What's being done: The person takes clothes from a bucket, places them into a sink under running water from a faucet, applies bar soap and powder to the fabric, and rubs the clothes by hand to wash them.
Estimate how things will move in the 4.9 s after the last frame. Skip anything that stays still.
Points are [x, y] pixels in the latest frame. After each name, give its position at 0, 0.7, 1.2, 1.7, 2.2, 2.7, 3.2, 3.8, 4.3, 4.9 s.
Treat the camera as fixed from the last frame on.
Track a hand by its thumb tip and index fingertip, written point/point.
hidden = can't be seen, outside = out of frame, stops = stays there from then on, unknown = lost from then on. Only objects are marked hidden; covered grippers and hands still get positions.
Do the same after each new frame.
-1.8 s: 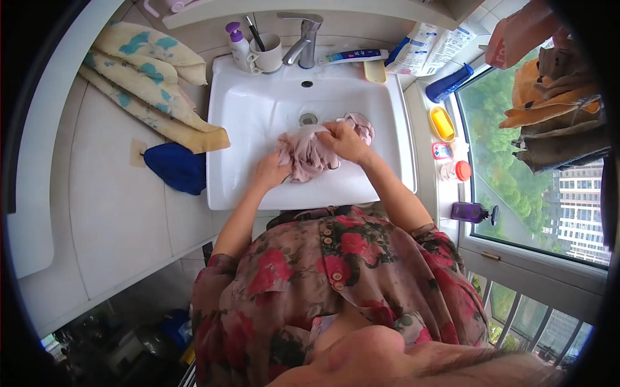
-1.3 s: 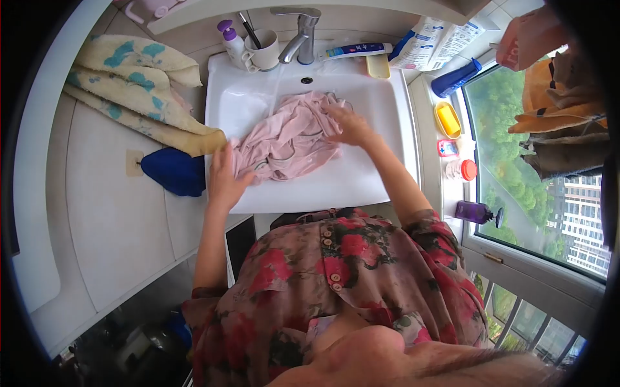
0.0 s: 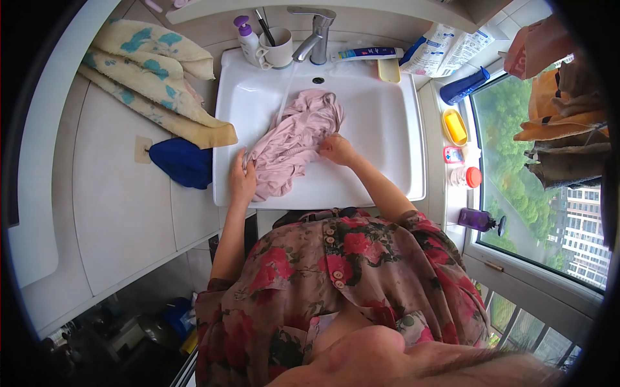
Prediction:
pink garment: [291, 143] [316, 140] [315, 142] [323, 141] [366, 116] [334, 110] [322, 128] [348, 128] [356, 78] [327, 128]
left hand: [249, 157]/[242, 148] [320, 154]/[313, 117] [321, 186]/[312, 182] [318, 140]/[313, 122] [332, 101]/[341, 91] [264, 66]/[262, 66] [256, 134]/[256, 133] [320, 140]/[320, 117] [255, 72]/[250, 53] [291, 166]/[283, 156]
right hand: [322, 149]/[322, 142] [373, 126]/[369, 134] [355, 107]/[361, 101] [352, 105]/[349, 104] [437, 80]/[434, 75] [393, 90]/[390, 70] [374, 87]/[371, 96] [392, 74]/[383, 84] [495, 36]/[477, 32] [316, 154]/[309, 131]

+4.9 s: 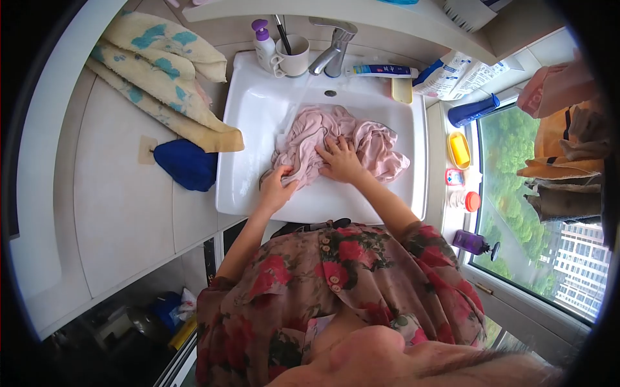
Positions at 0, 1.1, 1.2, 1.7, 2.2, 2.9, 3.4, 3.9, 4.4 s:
pink garment: [334, 143] [345, 147] [351, 146] [352, 152] [371, 157] [375, 159] [423, 165] [392, 147] [354, 139]
yellow bar of soap: [459, 150] [459, 150] [459, 150] [459, 150] [459, 150] [459, 150] [459, 146] [453, 182] [367, 179]
left hand: [296, 179]/[289, 168] [292, 143]/[297, 158] [297, 138]/[302, 154] [301, 139]/[313, 141] [333, 129]/[350, 131] [402, 173]/[408, 166] [437, 149]/[442, 152] [401, 120]/[414, 121] [326, 87]/[346, 83]
right hand: [321, 167]/[317, 144] [300, 179]/[299, 145] [305, 178]/[300, 145] [300, 176]/[285, 156] [305, 173]/[296, 149] [461, 149]/[461, 148] [458, 148]/[462, 139] [448, 188]/[443, 173] [362, 191]/[364, 167]

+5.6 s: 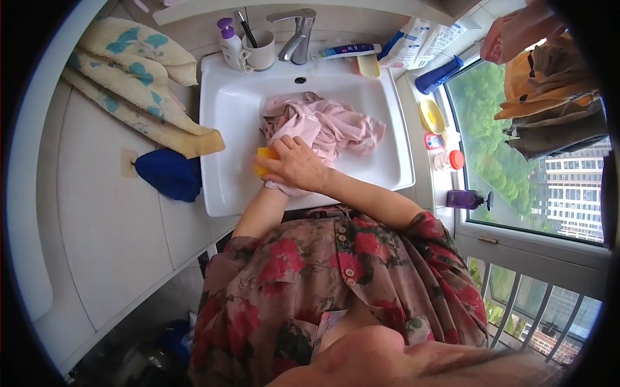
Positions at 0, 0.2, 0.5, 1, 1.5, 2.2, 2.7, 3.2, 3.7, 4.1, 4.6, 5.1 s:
pink garment: [315, 134] [316, 143] [318, 135] [311, 148] [319, 133] [319, 135] [322, 135] [308, 139] [318, 140] [314, 152] [311, 148] [341, 97]
yellow bar of soap: [266, 161] [273, 128] [273, 153] [314, 108] [300, 144] [294, 166] [283, 176] [263, 175] [257, 157] [285, 112] [313, 129] [399, 86]
left hand: [267, 139]/[276, 115] [272, 147]/[276, 119] [263, 143]/[275, 108] [268, 124]/[316, 120] [274, 127]/[289, 119] [277, 106]/[274, 104] [288, 144]/[278, 128] [253, 114]/[273, 112] [248, 117]/[273, 102] [276, 131]/[296, 123] [273, 104]/[284, 104] [330, 31]/[339, 38]
right hand: [267, 177]/[256, 157] [276, 135]/[275, 119] [271, 165]/[266, 145] [304, 102]/[307, 95] [284, 145]/[285, 133] [289, 179]/[275, 163] [285, 191]/[271, 173] [266, 187]/[251, 165] [250, 175]/[246, 144] [273, 116]/[286, 101] [297, 124]/[292, 112] [383, 94]/[373, 69]

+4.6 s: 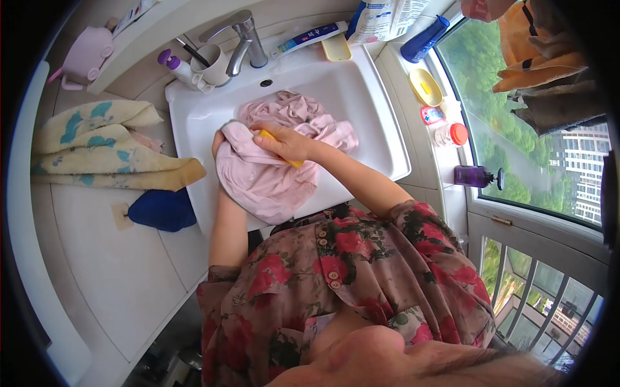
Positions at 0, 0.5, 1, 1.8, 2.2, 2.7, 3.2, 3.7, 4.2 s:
pink garment: [279, 163] [285, 112] [303, 135] [308, 124] [301, 124] [286, 143] [221, 128] [239, 159] [254, 176]
yellow bar of soap: [274, 144] [346, 83] [352, 126] [417, 83] [426, 89] stops
left hand: [229, 127]/[242, 123] [250, 41]/[266, 44] [299, 134]/[307, 122] [304, 136]/[294, 122] [277, 121]/[290, 111] [258, 124]/[265, 112] [170, 114]/[176, 86] [268, 145]/[244, 111] [255, 172]/[258, 135]
right hand: [255, 144]/[254, 127] [334, 94]/[317, 67] [337, 128]/[328, 111] [416, 83]/[421, 71] [350, 130]/[344, 109] [283, 199]/[281, 195] [278, 157]/[269, 160] [273, 129]/[269, 111] [289, 106]/[278, 115]

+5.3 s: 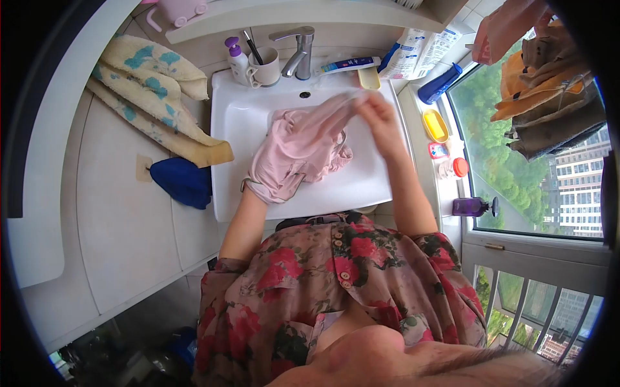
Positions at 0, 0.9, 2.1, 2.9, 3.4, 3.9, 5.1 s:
pink garment: [298, 150] [311, 148] hidden [287, 157] [288, 149] [288, 147] [298, 151]
left hand: [321, 152]/[315, 120] [317, 171]/[310, 150] unknown
right hand: [358, 100]/[351, 98] [303, 167]/[313, 161] [327, 138]/[323, 136] [292, 164]/[294, 162] [296, 143]/[292, 137] [331, 129]/[327, 122] [322, 117]/[327, 114]

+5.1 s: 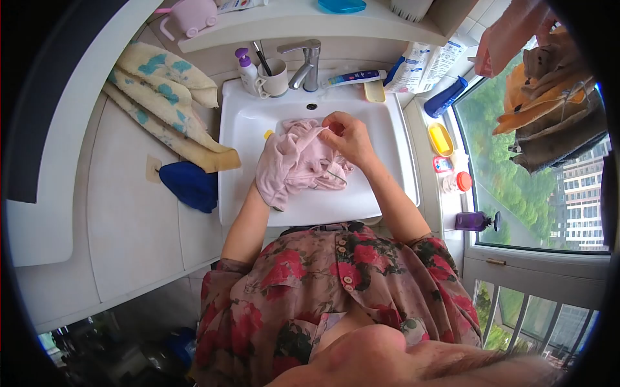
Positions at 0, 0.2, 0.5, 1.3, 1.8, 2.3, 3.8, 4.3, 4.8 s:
pink garment: [300, 162] [299, 161] [302, 160] [305, 158] [311, 149] [311, 149] [365, 143] [362, 142] [330, 151]
yellow bar of soap: [440, 139] [440, 139] [440, 139] [440, 139] [440, 139] [440, 139] [433, 134] [442, 134] [346, 132]
left hand: [302, 145]/[305, 133] [306, 149]/[308, 132] [311, 154]/[312, 141] [296, 131]/[308, 120] [274, 125]/[297, 118] [267, 133]/[280, 125] [363, 122]/[388, 127] [361, 120]/[385, 124] [338, 131]/[354, 121]
right hand: [325, 129]/[329, 126] [328, 135]/[331, 136] [312, 156]/[309, 154] [349, 124]/[339, 112] [392, 112]/[392, 93] [423, 102]/[422, 93] [436, 137]/[439, 125] [439, 136]/[446, 124] [340, 137]/[345, 124]

